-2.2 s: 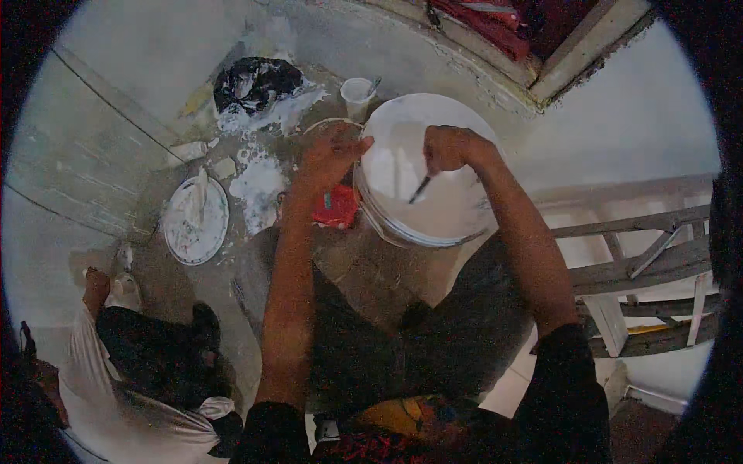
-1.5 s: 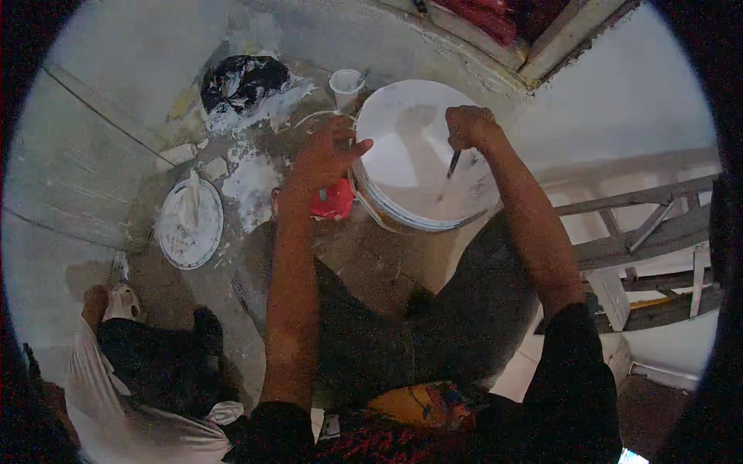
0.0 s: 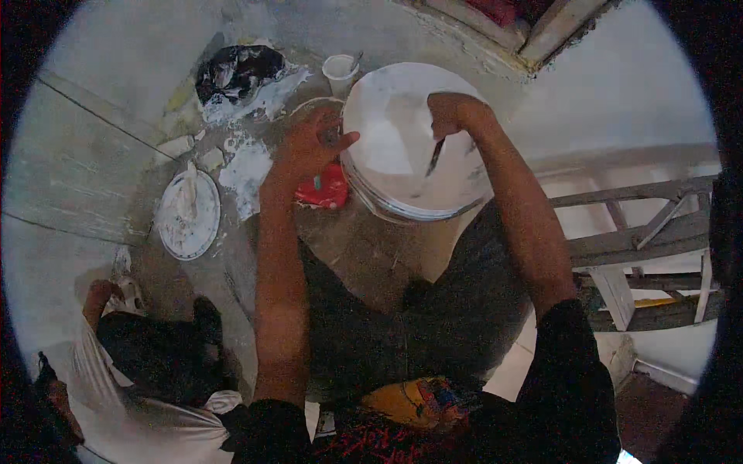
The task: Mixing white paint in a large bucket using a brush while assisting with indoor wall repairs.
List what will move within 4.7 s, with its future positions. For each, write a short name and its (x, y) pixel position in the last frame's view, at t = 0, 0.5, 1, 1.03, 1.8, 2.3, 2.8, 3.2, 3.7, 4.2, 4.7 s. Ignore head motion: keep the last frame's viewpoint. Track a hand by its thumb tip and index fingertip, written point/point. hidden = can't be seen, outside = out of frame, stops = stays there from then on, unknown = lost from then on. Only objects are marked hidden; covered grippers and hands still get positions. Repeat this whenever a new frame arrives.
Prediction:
dark-handled paint brush: (435, 157) (438, 155) (425, 149) (436, 149) (426, 115) (434, 122) (436, 124) (443, 151) (445, 151) (441, 151) (402, 140)
left hand: (355, 136)/(334, 107) (353, 136)/(334, 107) (351, 141)/(333, 114) (352, 139)/(335, 112) (347, 132)/(324, 96) (360, 136)/(328, 91) (358, 144)/(329, 92) (360, 156)/(327, 96) (353, 179)/(341, 93) (353, 174)/(336, 100) (355, 169)/(343, 91)
right hand: (439, 129)/(439, 116) (440, 130)/(453, 125) (435, 128)/(445, 117) (440, 123)/(449, 112) (440, 99)/(441, 85) (437, 99)/(442, 91) (433, 101)/(434, 92) (443, 122)/(443, 108) (447, 124)/(454, 115) (446, 125)/(450, 117) (420, 125)/(425, 112)

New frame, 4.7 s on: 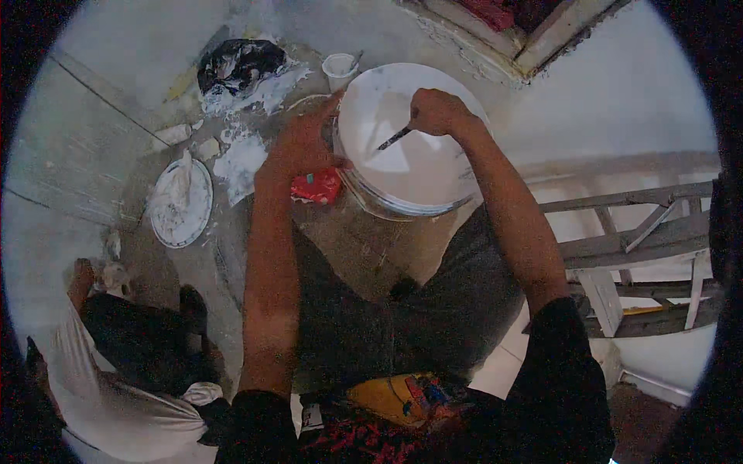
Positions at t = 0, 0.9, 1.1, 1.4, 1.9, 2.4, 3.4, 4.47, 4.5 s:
dark-handled paint brush: (396, 137) (390, 144) (392, 144) (398, 144) (428, 153) (425, 152) (410, 130) (386, 133) (385, 133)
left hand: (348, 161)/(341, 85) (350, 167)/(344, 86) (354, 169)/(346, 87) (356, 175)/(349, 93) (355, 171)/(357, 92) (363, 177)/(363, 89) (364, 178)/(368, 95) (365, 144)/(356, 96) (364, 142)/(356, 96)
right hand: (414, 123)/(420, 112) (405, 123)/(406, 114) (411, 129)/(402, 117) (413, 124)/(411, 110) (441, 137)/(435, 122) (436, 132)/(434, 115) (423, 117)/(431, 108) (384, 106)/(402, 101) (381, 107)/(399, 101)

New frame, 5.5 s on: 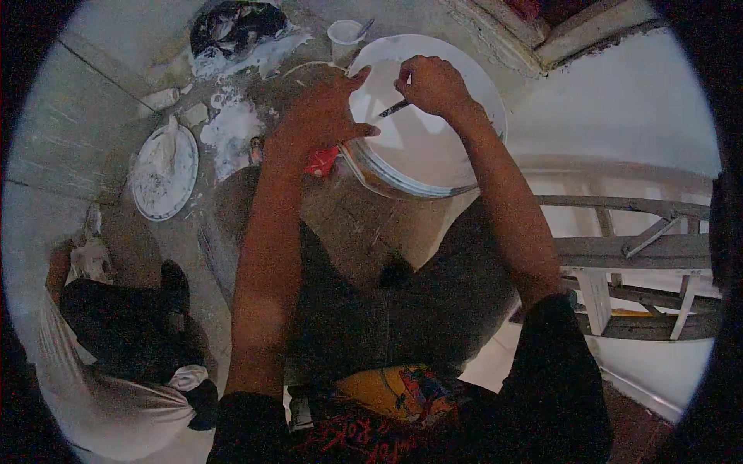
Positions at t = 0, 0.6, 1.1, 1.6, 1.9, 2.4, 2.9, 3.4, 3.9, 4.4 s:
dark-handled paint brush: (395, 108) (389, 108) (398, 112) (416, 115) (413, 104) (405, 101) (436, 120) (417, 112) (418, 120) (433, 117)
left hand: (371, 128)/(365, 65) (354, 145)/(371, 71) (356, 146)/(372, 68) (357, 138)/(371, 62) (355, 139)/(366, 63) (355, 139)/(363, 66) (360, 135)/(371, 67) (357, 134)/(370, 71) (361, 144)/(368, 69) (359, 146)/(369, 71)
right hand: (402, 83)/(411, 80) (395, 82)/(405, 78) (421, 101)/(418, 88) (431, 105)/(436, 91) (402, 74)/(420, 68) (426, 20)/(414, 51) (412, 37)/(430, 62) (406, 51)/(417, 68) (433, 102)/(441, 102) (450, 107)/(456, 92)

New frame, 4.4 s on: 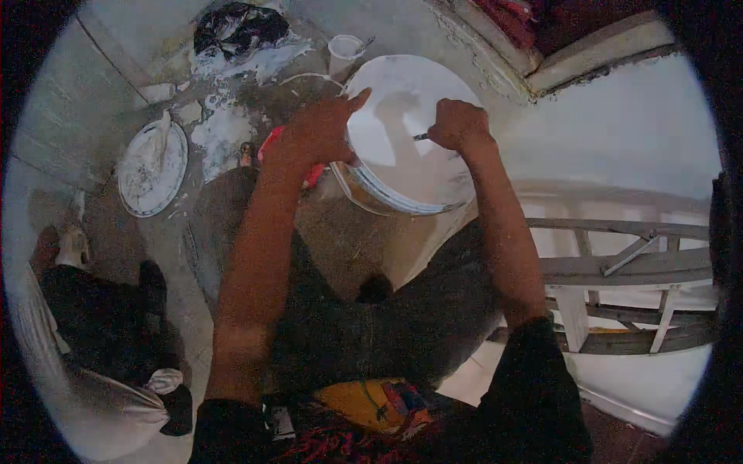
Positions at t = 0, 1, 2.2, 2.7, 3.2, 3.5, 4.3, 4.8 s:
dark-handled paint brush: (423, 137) (423, 151) (421, 159) (428, 152) (441, 142) (405, 116) (420, 157) (416, 156)
right hand: (440, 128)/(447, 114) (433, 129)/(439, 116) (422, 131)/(428, 122) (426, 125)/(433, 114) (444, 120)/(453, 107) (425, 105)/(436, 99) (423, 127)/(433, 125) (426, 130)/(427, 114)

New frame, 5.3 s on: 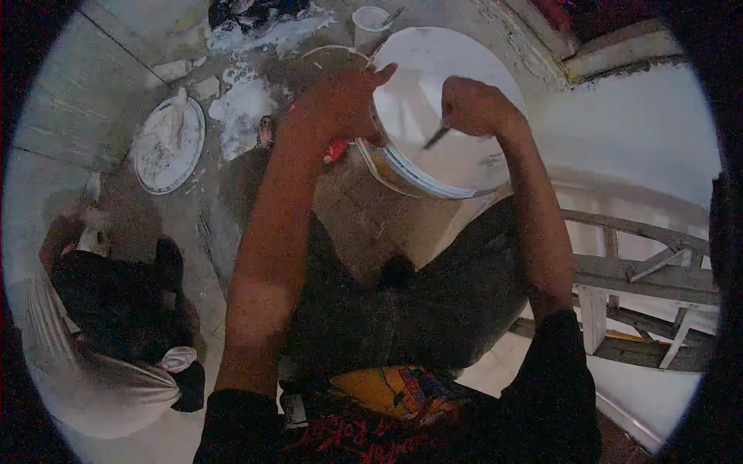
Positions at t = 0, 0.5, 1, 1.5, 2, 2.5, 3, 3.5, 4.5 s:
dark-handled paint brush: (437, 137) (438, 126) (462, 104) (459, 103) (458, 121) (453, 98) (454, 91) (455, 95) (456, 101)
large white paint bucket: (445, 114) (445, 114) (447, 115) (445, 113) (428, 116) (435, 116) stops
left hand: (373, 136)/(390, 62) (378, 135)/(393, 64) (388, 139)/(399, 62) (383, 149)/(391, 60) (385, 142)/(398, 61) (398, 142)/(403, 76) (382, 138)/(403, 72) (383, 133)/(401, 69) (394, 158)/(399, 65)
right hand: (449, 114)/(453, 103) (453, 106)/(458, 98) (480, 96)/(485, 88) (473, 93)/(476, 74) (465, 105)/(470, 87) (480, 89)/(480, 81) (471, 74)/(476, 70) (475, 73)/(482, 71) (481, 87)/(485, 78)

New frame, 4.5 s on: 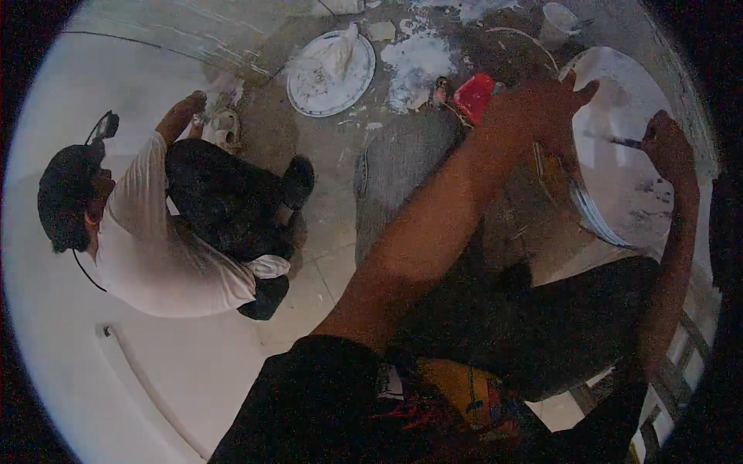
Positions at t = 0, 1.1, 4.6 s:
right hand: (649, 138)/(654, 131) (656, 145)/(662, 137) (635, 140)/(649, 149)

